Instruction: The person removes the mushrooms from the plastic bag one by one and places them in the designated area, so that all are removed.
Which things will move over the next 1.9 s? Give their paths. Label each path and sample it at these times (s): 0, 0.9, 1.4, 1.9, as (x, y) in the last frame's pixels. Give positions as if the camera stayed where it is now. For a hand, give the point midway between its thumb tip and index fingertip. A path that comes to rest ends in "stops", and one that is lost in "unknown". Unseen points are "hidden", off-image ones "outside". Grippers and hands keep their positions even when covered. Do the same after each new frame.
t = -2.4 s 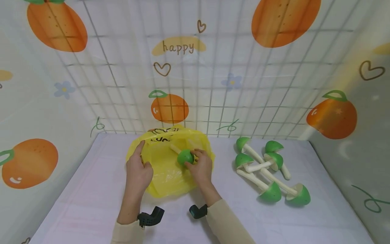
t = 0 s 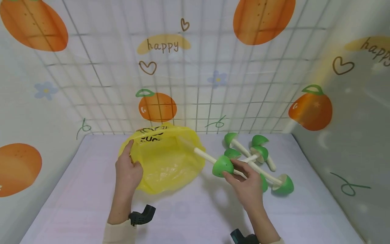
green-capped toy mushroom with white stem: (218, 163) (242, 189) (243, 193) (244, 193)
right hand: (237, 165) (260, 187) (262, 194) (262, 193)

